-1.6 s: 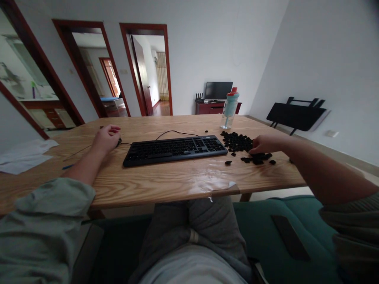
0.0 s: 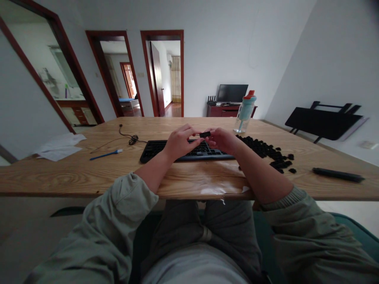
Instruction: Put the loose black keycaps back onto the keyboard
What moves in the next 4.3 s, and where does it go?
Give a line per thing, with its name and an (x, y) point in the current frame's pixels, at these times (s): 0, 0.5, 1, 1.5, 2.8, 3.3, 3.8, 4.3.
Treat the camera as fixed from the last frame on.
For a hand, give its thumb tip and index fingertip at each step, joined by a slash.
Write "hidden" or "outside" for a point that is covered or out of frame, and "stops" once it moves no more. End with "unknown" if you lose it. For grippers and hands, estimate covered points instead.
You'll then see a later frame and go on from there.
wide black keycap: (205, 135) (201, 135) (202, 140) (203, 143) stops
left hand: (201, 139)/(201, 135) (199, 139)/(202, 133) (201, 144)/(203, 141) (201, 147)/(203, 146) (196, 143)/(201, 142) (197, 143)/(202, 142) (197, 144)/(202, 143) (197, 146)/(201, 145)
right hand: (210, 134)/(207, 135) (205, 134)/(204, 136) (207, 142)/(203, 140) (207, 145)/(205, 146) (207, 143)/(205, 142) (207, 143)/(204, 142) (206, 143)/(202, 141) (207, 145)/(205, 146)

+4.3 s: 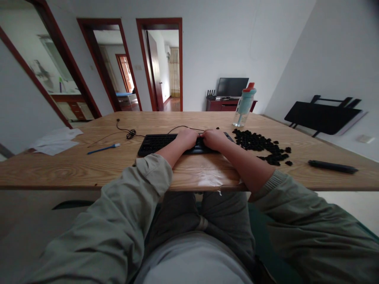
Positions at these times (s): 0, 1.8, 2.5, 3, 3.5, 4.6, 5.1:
black keycap with wire stabilizer: hidden hidden (272, 153) (233, 131) (198, 130) stops
left hand: (195, 139)/(199, 138) (195, 136)/(200, 136) (195, 137)/(199, 135) (208, 132)/(208, 130) (198, 134)/(198, 129) (196, 134)/(195, 129) (199, 135)/(197, 132)
right hand: (205, 139)/(203, 139) (280, 155)/(275, 152) (276, 155)/(273, 157) (236, 134)/(233, 132) (201, 135)/(199, 129) (206, 130)/(204, 125) (205, 133)/(201, 131)

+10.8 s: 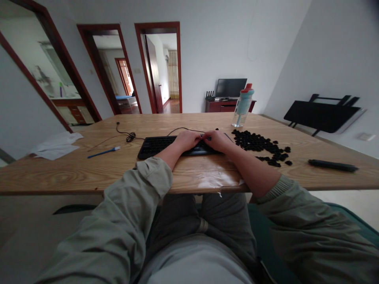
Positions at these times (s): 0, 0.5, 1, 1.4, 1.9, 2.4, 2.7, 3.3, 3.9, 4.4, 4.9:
left hand: (200, 140)/(201, 140) (199, 140)/(201, 140) (200, 141)/(202, 141) (200, 140)/(202, 141) (156, 124)/(156, 123) (137, 129)/(138, 128) (139, 130)/(139, 129) (138, 129)/(138, 127) (139, 129)/(138, 127) (139, 129)/(138, 128) (141, 132)/(142, 130)

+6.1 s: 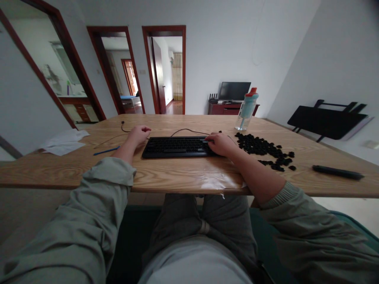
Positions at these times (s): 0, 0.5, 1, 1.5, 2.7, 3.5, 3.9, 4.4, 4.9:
small square black keycap: hidden hidden hidden (240, 162) (232, 160) (208, 140) (186, 137) (194, 148) (195, 149)
left hand: (149, 132)/(151, 131) (149, 133)/(151, 131) (150, 132)/(152, 131) (154, 133)/(155, 132) (155, 134)/(155, 133) (174, 133)/(173, 131) (185, 141)/(186, 137) (194, 151)/(196, 149) (193, 151)/(195, 151)

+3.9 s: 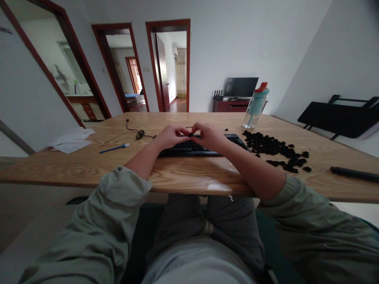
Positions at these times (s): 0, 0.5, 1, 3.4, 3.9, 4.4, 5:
small square black keycap: (191, 136) (199, 147) (200, 148) hidden hidden hidden hidden
black keycap: (290, 169) (290, 169) (290, 169) (290, 169) (290, 169) (246, 152) (196, 132)
left hand: (190, 140)/(191, 135) (199, 150)/(202, 148) (198, 150)/(200, 150) (184, 136)/(190, 135) (184, 136)/(189, 135) (185, 133)/(188, 131) (193, 139)/(196, 131)
right hand: (192, 138)/(192, 133) (208, 137)/(206, 135) (210, 145)/(206, 144) unknown

